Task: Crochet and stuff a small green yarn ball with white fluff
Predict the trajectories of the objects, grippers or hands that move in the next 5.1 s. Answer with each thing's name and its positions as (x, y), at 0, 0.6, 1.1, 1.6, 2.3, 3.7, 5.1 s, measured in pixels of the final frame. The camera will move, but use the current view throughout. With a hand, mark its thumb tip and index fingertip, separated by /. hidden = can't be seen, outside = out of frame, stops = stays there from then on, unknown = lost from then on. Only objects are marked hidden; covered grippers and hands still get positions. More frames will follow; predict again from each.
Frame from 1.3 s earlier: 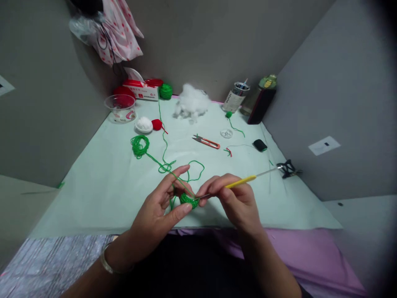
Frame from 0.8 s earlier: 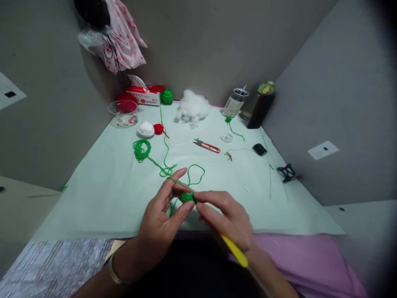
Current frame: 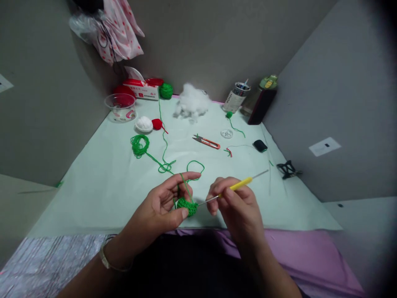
small green crocheted ball: (187, 207) (191, 198) (192, 198) (188, 200) (192, 194) (189, 202) (194, 204)
yellow-handled crochet hook: (238, 185) (246, 188) (232, 187) (233, 176) (208, 233) (250, 194) (244, 224)
left hand: (194, 208)/(198, 174) (190, 190)/(197, 181) (196, 203)/(197, 177) (192, 205)/(197, 182) (195, 195)/(192, 172) (187, 195)/(193, 191) (196, 207)/(191, 167)
right hand: (224, 187)/(214, 193) (230, 186)/(221, 189) (211, 187)/(203, 186) (219, 179)/(210, 187) (194, 204)/(182, 208) (228, 188)/(219, 189) (211, 210)/(202, 203)

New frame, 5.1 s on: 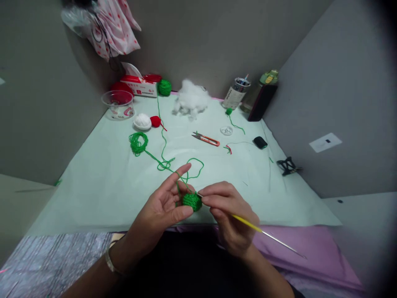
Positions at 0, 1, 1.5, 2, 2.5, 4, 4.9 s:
small green crocheted ball: (192, 201) (191, 201) (193, 195) (187, 198) (188, 193) (187, 201) (192, 202)
yellow-handled crochet hook: (243, 221) (241, 183) (210, 240) (245, 189) (242, 201) (232, 187) (213, 244)
left hand: (195, 205)/(189, 164) (197, 205)/(195, 175) (195, 194)/(184, 165) (190, 201)/(188, 172) (187, 190)/(195, 177) (191, 203)/(198, 181) (192, 196)/(197, 179)
right hand: (210, 207)/(200, 200) (224, 187)/(211, 194) (192, 204)/(181, 213) (225, 188)/(215, 189) (213, 194)/(205, 188) (212, 195)/(200, 202) (196, 209)/(184, 218)

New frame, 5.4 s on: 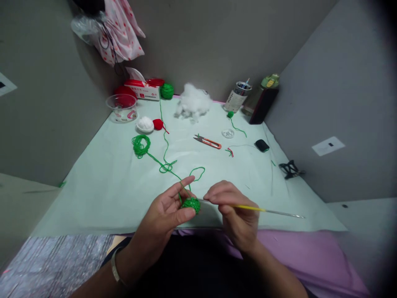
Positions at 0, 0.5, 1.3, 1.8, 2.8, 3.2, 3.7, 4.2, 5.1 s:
small green crocheted ball: (191, 205) (188, 201) (192, 213) (192, 209) (189, 209) (189, 213) (190, 212) (186, 209) (185, 204)
yellow-handled crochet hook: (244, 207) (230, 198) (244, 203) (232, 195) (233, 190) (234, 202) (234, 196) (235, 203) (227, 239)
left hand: (198, 205)/(195, 176) (194, 208)/(187, 173) (195, 218)/(201, 189) (202, 222)/(198, 183) (198, 213)/(205, 185) (199, 222)/(191, 172) (200, 222)/(195, 182) (192, 215)/(196, 181) (190, 207)/(193, 178)
right hand: (218, 205)/(211, 201) (213, 199)/(202, 200) (222, 206)/(211, 206) (215, 197)/(208, 198) (214, 196)/(204, 203) (213, 209)/(201, 208) (219, 201)/(211, 205) (210, 211)/(198, 213) (198, 219)/(187, 217)

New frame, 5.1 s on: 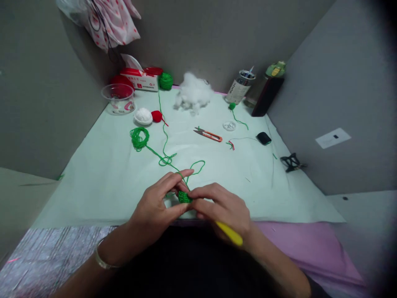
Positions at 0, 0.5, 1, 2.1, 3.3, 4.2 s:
small green crocheted ball: (184, 197) (196, 197) (188, 203) (198, 202) (190, 200) (190, 195)
yellow-handled crochet hook: (227, 231) (230, 243) (247, 184) (239, 193) (235, 180) (248, 216)
left hand: (189, 200)/(193, 171) (198, 198)/(200, 171) (195, 210)/(196, 176) (206, 211)/(201, 177) (193, 203)/(202, 185) (197, 200)/(199, 180)
right hand: (198, 211)/(187, 210) (204, 210)/(193, 209) (227, 188)/(220, 190) (214, 192)/(206, 190) (215, 187)/(205, 192) (216, 206)/(204, 202)

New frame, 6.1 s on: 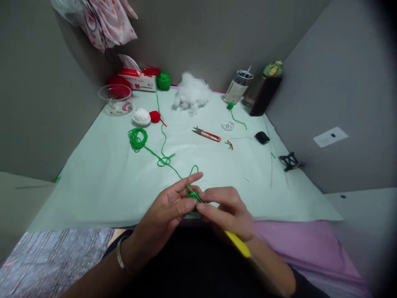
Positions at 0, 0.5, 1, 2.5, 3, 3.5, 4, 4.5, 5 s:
small green crocheted ball: (194, 199) (187, 204) (187, 203) (190, 194) (192, 194) (187, 198) (194, 203) (190, 198) (186, 198)
yellow-handled crochet hook: hidden (244, 201) (231, 183) hidden (207, 237) (245, 196) (236, 182) (229, 191) (231, 182)
left hand: (200, 198)/(204, 174) (192, 201)/(195, 172) (189, 194)/(197, 177) (187, 189)/(185, 168) (193, 191)/(185, 168) (189, 191)/(194, 173) (193, 200)/(198, 179) (198, 206)/(192, 167) (196, 203)/(190, 171)

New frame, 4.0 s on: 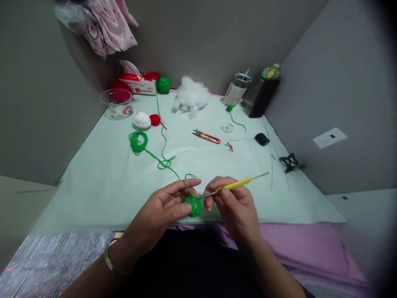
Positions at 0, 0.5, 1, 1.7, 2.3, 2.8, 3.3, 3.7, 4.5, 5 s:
small green crocheted ball: (194, 206) (190, 201) (186, 201) (185, 200) (191, 197) (191, 205) (185, 206) (185, 207) (189, 204) (189, 204)
yellow-handled crochet hook: (235, 185) (229, 194) (231, 185) (234, 194) (228, 246) (237, 232) (238, 191) (232, 190) (230, 187) (236, 192)
left hand: (193, 203)/(198, 181) (198, 209)/(191, 170) (196, 206)/(190, 173) (194, 205)/(190, 173) (190, 198)/(190, 175) (197, 208)/(200, 175) (187, 202)/(197, 178) (187, 194)/(201, 185) (196, 210)/(196, 178) (194, 211)/(197, 180)
right hand: (220, 187)/(211, 187) (207, 193)/(199, 192) (214, 189)/(204, 193) (211, 198)/(199, 201) (202, 210)/(191, 206) (204, 213)/(199, 207) (219, 194)/(212, 195) (218, 193)/(211, 197) (214, 192)/(205, 192) (214, 197)/(205, 201)

